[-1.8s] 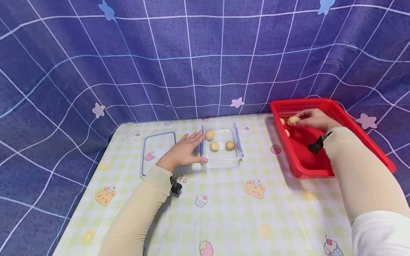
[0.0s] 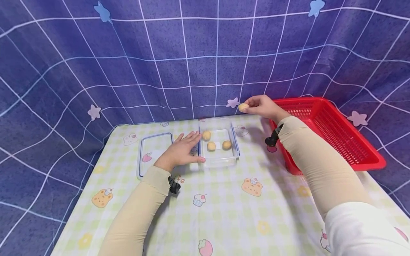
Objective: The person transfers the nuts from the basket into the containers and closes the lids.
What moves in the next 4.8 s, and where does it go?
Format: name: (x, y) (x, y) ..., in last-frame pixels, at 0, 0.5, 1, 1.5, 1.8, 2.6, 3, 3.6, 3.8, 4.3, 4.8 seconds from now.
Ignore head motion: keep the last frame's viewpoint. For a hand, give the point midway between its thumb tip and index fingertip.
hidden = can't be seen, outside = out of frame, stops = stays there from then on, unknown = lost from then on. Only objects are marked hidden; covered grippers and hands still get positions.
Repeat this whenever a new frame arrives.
tan walnut: (243, 107) (235, 110) (227, 124) (215, 140) stops
right hand: (240, 109) (232, 112) (229, 110) (239, 102) (251, 96) (272, 101) (280, 106) (282, 112) (282, 115) (281, 121) (280, 123)

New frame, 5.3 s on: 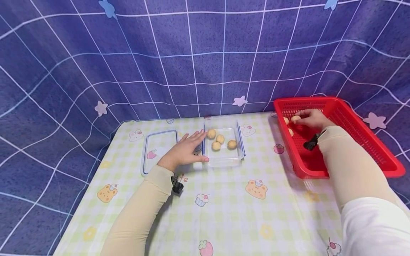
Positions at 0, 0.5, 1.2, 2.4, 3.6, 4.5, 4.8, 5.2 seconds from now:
tan walnut: (296, 119) (297, 114) (291, 106) (268, 104) (241, 107) (234, 160) stops
right hand: (290, 119) (291, 113) (285, 107) (262, 103) (234, 106) (227, 108) (230, 105) (243, 98)

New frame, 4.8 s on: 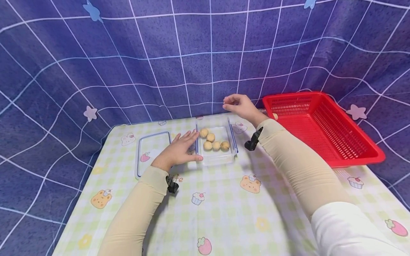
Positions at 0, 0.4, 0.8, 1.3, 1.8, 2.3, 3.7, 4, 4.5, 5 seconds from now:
tan walnut: (280, 128) (280, 128) (280, 128) (280, 128) (280, 128) (280, 128) (280, 128) (280, 127) (280, 123) (280, 115)
right hand: (220, 104) (232, 96) (249, 90) (263, 92) (272, 101) (274, 110) (274, 126) (274, 129) (276, 124) (276, 116)

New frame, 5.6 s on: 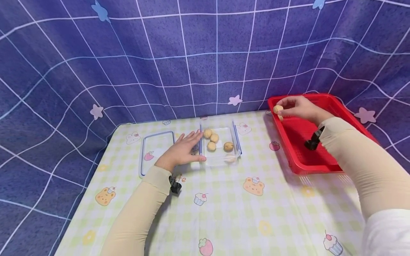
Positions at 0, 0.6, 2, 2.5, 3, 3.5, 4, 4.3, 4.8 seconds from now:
tan walnut: (278, 110) (262, 108) (234, 112) (220, 152) stops
right hand: (273, 110) (257, 109) (229, 112) (227, 109) (246, 97) (265, 94) (274, 98) (277, 102) (277, 108)

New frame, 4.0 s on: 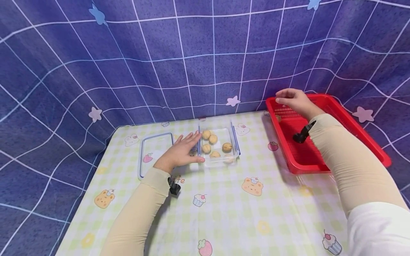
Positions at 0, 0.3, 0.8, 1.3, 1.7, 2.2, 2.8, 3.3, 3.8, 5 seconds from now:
tan walnut: (278, 118) (278, 118) (278, 118) (278, 118) (278, 118) (278, 119) (278, 119) (280, 115) (281, 106) (264, 100)
right hand: (272, 98) (275, 102) (275, 108) (275, 112) (273, 116) (272, 119) (271, 121) (275, 115) (276, 107) (259, 100)

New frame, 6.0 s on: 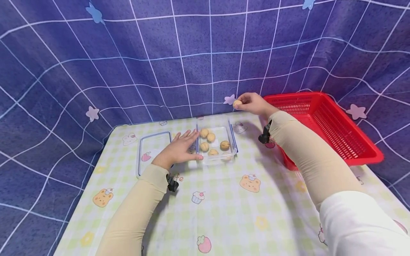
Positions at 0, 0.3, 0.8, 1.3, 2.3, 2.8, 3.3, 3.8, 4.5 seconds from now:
tan walnut: (237, 105) (232, 106) (226, 108) (218, 133) stops
right hand: (232, 105) (227, 108) (222, 108) (221, 107) (223, 110) (224, 127) (222, 135) (224, 133) (209, 118)

